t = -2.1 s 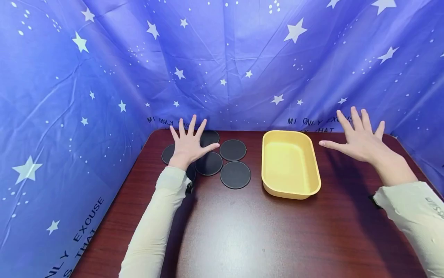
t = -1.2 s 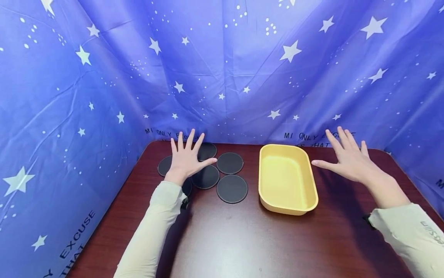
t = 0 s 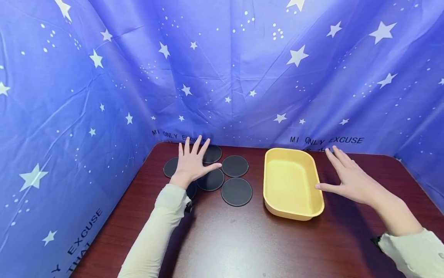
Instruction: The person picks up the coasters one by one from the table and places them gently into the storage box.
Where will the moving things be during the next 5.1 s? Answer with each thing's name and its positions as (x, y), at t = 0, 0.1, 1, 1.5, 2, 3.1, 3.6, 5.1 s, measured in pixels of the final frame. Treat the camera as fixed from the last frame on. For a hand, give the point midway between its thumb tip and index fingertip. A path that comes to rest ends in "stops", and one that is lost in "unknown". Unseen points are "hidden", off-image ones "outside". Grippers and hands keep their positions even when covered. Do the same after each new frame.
right hand: (327, 167) (325, 170) (322, 186) (320, 187) (320, 188) (314, 192) stops

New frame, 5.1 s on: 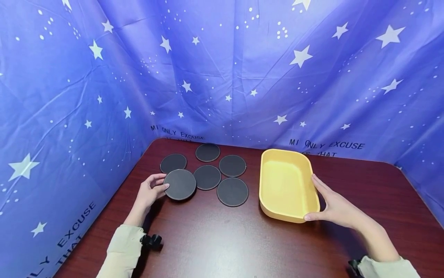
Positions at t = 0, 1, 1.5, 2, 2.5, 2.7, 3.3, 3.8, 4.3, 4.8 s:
round black coaster: (180, 185) (192, 182) (201, 180) (208, 178) (215, 178) (219, 179) (233, 177) (242, 175) (250, 175) (262, 176)
left hand: (169, 181) (182, 178) (191, 176) (197, 174) (204, 173) (208, 174) (222, 171) (231, 169) (239, 168) (251, 167)

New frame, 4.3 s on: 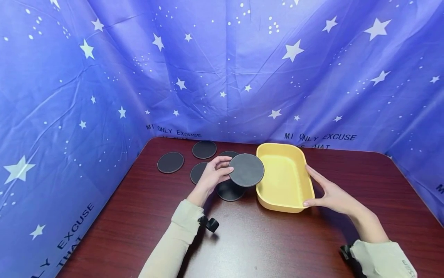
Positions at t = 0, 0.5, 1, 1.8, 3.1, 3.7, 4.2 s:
round black coaster: (246, 170) (258, 170) (273, 170) (287, 181) (284, 184) stops
left hand: (236, 164) (248, 162) (262, 162) (282, 167) (279, 164) (262, 167) (243, 172)

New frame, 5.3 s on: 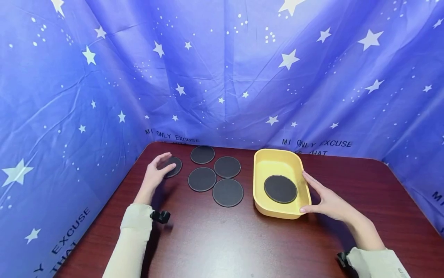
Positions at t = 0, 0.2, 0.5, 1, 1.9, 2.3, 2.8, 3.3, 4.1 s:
round black coaster: (169, 167) (169, 167) (169, 167) (169, 167) (172, 166) (176, 166) (175, 166) (173, 167) (198, 160)
left hand: (174, 159) (169, 158) (161, 159) (160, 166) (166, 170) (171, 167) (169, 168) (165, 164) (188, 158)

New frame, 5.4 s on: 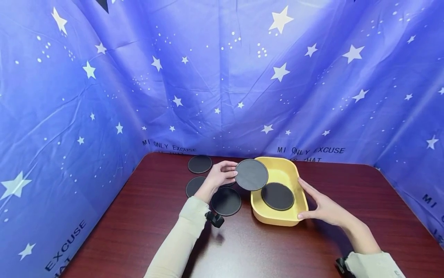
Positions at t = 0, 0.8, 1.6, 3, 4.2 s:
round black coaster: (252, 175) (267, 180) (274, 186) (279, 195) (279, 193)
left hand: (241, 169) (256, 173) (266, 177) (277, 181) (242, 164)

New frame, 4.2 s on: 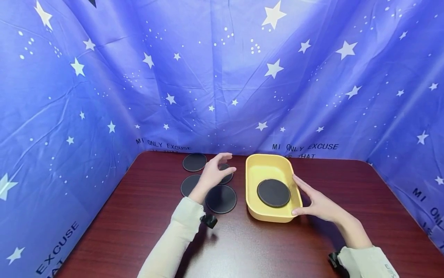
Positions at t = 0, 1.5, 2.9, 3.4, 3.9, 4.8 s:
left hand: (237, 162) (189, 179) (194, 185) (190, 182) (187, 180) (184, 177)

